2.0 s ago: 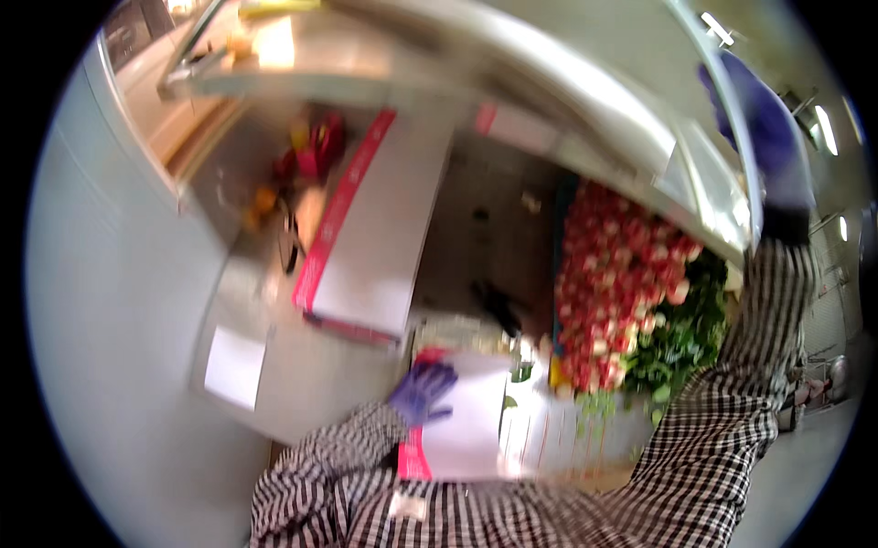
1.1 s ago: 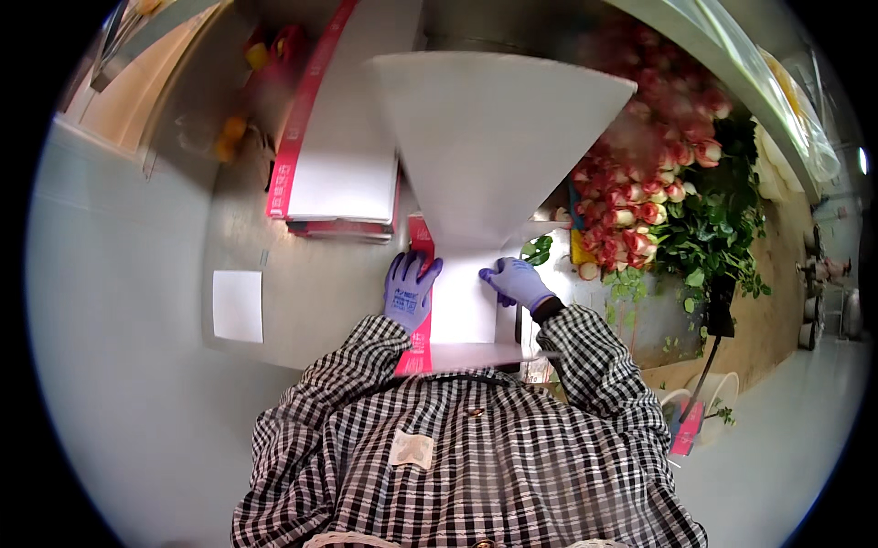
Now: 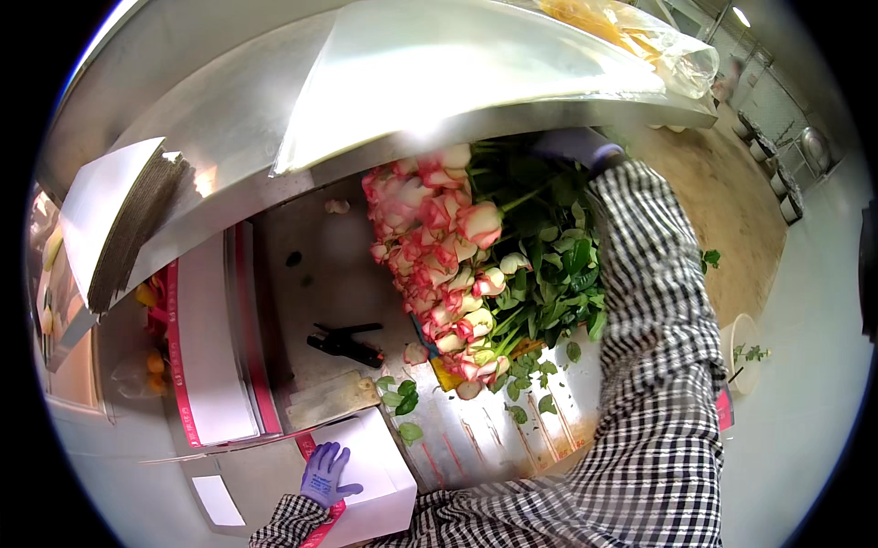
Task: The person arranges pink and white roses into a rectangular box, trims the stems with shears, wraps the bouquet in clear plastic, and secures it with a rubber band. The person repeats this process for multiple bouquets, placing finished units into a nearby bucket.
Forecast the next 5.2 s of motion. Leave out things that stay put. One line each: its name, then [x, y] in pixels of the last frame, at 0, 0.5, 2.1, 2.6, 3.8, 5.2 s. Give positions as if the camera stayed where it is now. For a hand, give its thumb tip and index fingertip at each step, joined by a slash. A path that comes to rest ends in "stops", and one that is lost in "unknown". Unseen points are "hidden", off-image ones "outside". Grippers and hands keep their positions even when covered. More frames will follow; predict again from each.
bunch of three pink and white roses: hidden [559, 238] [543, 448] [385, 443] [397, 456] [412, 468]
left hand: [361, 491]/[344, 452] [359, 492]/[343, 453] [360, 485]/[344, 447] [368, 485]/[350, 456] [339, 457]/[337, 436] [367, 498]/[363, 493]
right hand: [530, 146]/[526, 119] [571, 243]/[557, 202] [598, 453]/[569, 425] [375, 458]/[370, 443] [398, 475]/[383, 460] [485, 467]/[483, 458]

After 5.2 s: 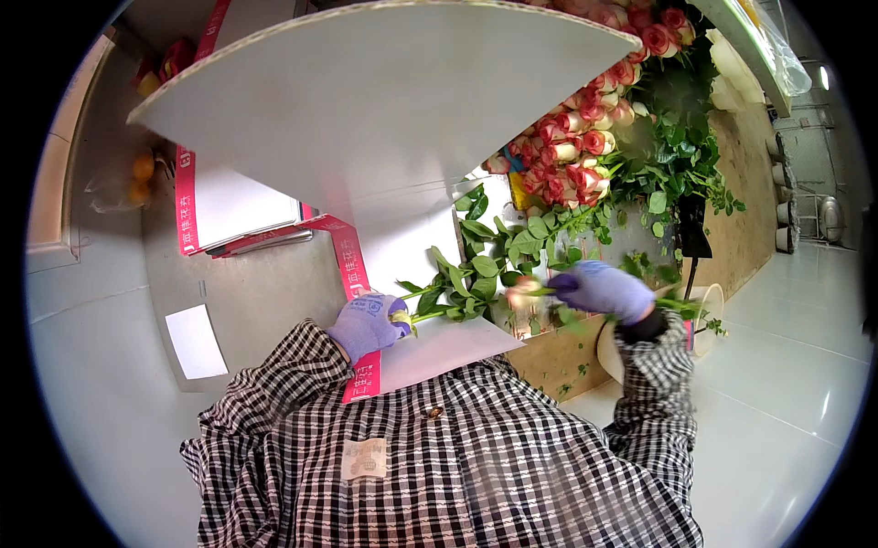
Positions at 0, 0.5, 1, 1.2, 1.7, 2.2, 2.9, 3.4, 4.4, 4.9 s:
bunch of three pink and white roses: [473, 288] [471, 261] [465, 264] [464, 270] [460, 276] [462, 273] [473, 273] [497, 264] [523, 262] [481, 270]
pair of pink and white roses: hidden hidden hidden hidden hidden hidden hidden hidden [760, 225] [648, 281]
left hand: [402, 326]/[394, 321] [410, 331]/[406, 304] [402, 321]/[387, 285] [403, 323]/[398, 275] [408, 299]/[403, 287] [405, 298]/[402, 285] [402, 298]/[395, 266] [399, 304]/[394, 257] [377, 285]/[376, 272] [381, 271]/[382, 260]
right hand: [562, 295]/[555, 287] [432, 292]/[423, 262] [448, 282]/[444, 268] [441, 294]/[437, 276] [433, 318]/[434, 313] [433, 322]/[429, 312] [468, 270]/[449, 250] [432, 281]/[418, 265] [777, 172]/[793, 155] [706, 293]/[712, 258]

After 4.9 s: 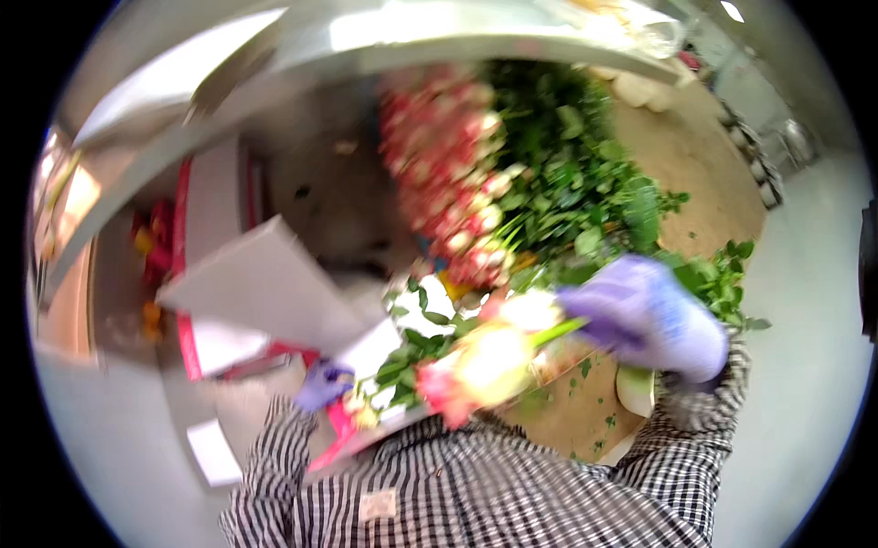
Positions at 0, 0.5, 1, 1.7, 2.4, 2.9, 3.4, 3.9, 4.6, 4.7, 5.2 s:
white cardboard divider strip: [288, 304] [288, 304] [288, 304] [288, 304] [307, 298] [354, 386] [366, 412] stops
bunch of three pink and white roses: [412, 370] [424, 392] [443, 354] stops
pair of pink and white roses: [562, 336] [421, 345] [423, 352] [411, 345] [433, 322] stops
bunch of three pink and white roses: hidden hidden hidden hidden hidden hidden hidden [534, 88] [544, 143] [542, 136] [677, 163]
left hand: [352, 385]/[352, 375] [360, 394]/[354, 380] [356, 397]/[334, 380] [356, 386]/[338, 383] [349, 380]/[320, 365] [342, 373]/[316, 354] [360, 434]/[356, 389] [355, 440]/[352, 395] unknown
right hand: [595, 333]/[576, 302] [394, 361]/[367, 342] [402, 367]/[389, 358] [371, 363]/[355, 350] [344, 308]/[353, 303] [400, 415]/[395, 409] [481, 262]/[465, 248] [529, 80]/[533, 62] [531, 159]/[527, 104] [531, 149]/[528, 107] [647, 141]/[647, 115]

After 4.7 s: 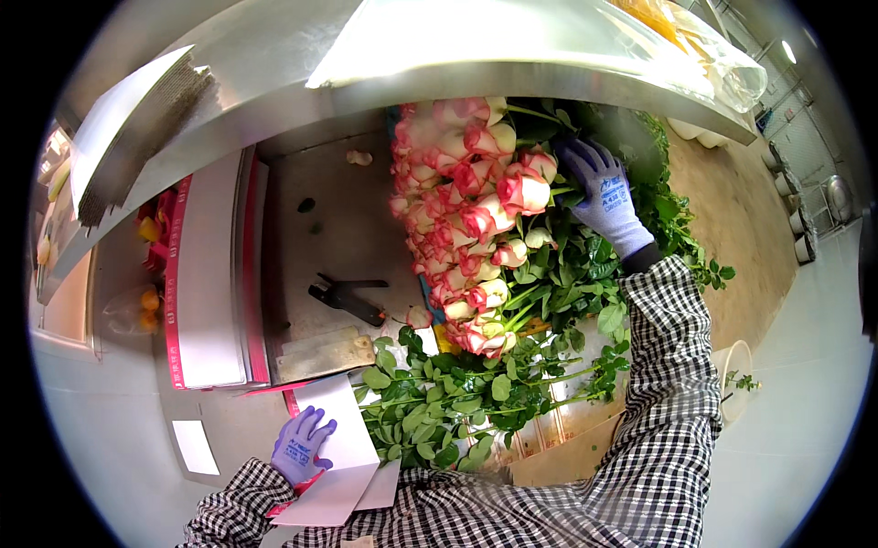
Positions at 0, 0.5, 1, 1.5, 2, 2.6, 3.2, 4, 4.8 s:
bunch of three pink and white roses: [583, 185] [742, 277] [391, 413] [410, 421] [395, 411] [393, 426] [388, 425] [400, 427] [386, 443]
left hand: [330, 469]/[333, 426] [332, 466]/[334, 423] [321, 430]/[319, 396] [334, 435]/[333, 410] [343, 464]/[348, 449] [342, 459]/[319, 416] [340, 442]/[339, 428] [339, 447]/[318, 398] [340, 447]/[339, 421]
right hand: [568, 198]/[571, 147] [715, 251]/[724, 211] [364, 431]/[361, 408] [420, 444]/[399, 415] [355, 395]/[360, 376] [380, 427]/[370, 420] [369, 420]/[350, 402] [372, 415]/[363, 404] [515, 468]/[500, 442]

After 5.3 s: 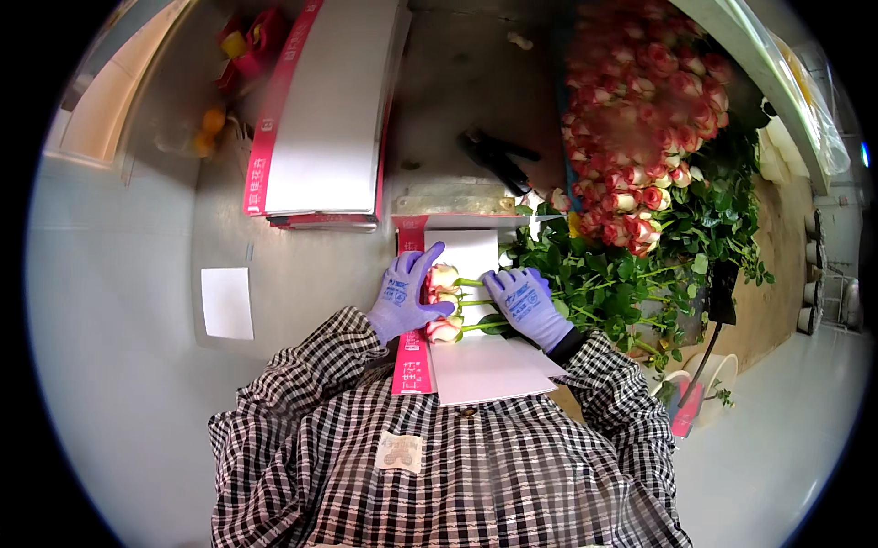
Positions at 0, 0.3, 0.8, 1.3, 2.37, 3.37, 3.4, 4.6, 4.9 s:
bunch of three pink and white roses: [528, 301] [567, 311] [570, 300] [567, 303] [561, 344] [488, 315] stops
pair of pink and white roses: hidden hidden hidden [726, 122] [842, 155] [510, 271] [511, 273] [505, 256] [507, 254]
left hand: [445, 306]/[439, 249] [440, 313]/[444, 276] [426, 295]/[430, 281] [424, 296]/[427, 281] [439, 284]/[440, 270] [449, 293]/[453, 248] [449, 294]/[454, 250] [455, 292]/[438, 240] [450, 283]/[442, 230]
right hand: [497, 297]/[491, 281] [540, 280]/[544, 256] [707, 126]/[720, 103] [723, 116]/[727, 91] [848, 187]/[850, 164] [513, 284]/[496, 257] [514, 285]/[496, 258] [487, 258]/[462, 240] [524, 392]/[489, 345]

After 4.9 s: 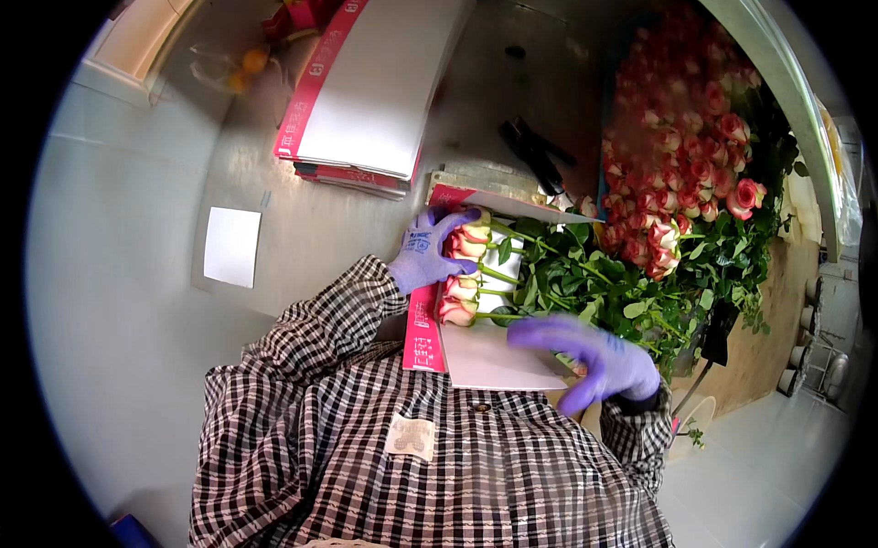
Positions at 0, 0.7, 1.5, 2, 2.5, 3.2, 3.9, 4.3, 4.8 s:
white cardboard divider strip: [487, 336] [502, 238] [467, 309] hidden hidden hidden hidden hidden hidden
pink and blue cardboard wrapper: [431, 308] [485, 294] [492, 280] [480, 279] [487, 277] [478, 278] [486, 274] [489, 284] [480, 278]
pair of pink and white roses: [535, 249] [564, 256] [599, 265] stops
black plier stapler: [535, 153] [535, 153] [535, 153] [535, 153] [528, 154] [577, 276] [600, 297] [408, 288] [406, 382]
left hand: [470, 268]/[471, 214] [468, 264]/[485, 240] [487, 250]/[493, 237] [509, 290]/[501, 235] [493, 336]/[498, 282] [474, 321]/[495, 285] [456, 270]/[463, 257] [479, 274]/[474, 251] [439, 237]/[424, 243]
right hand: [540, 388]/[512, 334] [517, 259]/[530, 271] [490, 310]/[497, 267] [498, 258]/[513, 246] [522, 179]/[554, 138] [602, 299]/[598, 267] [570, 338]/[564, 307] [390, 272]/[396, 274] [373, 394]/[409, 376]

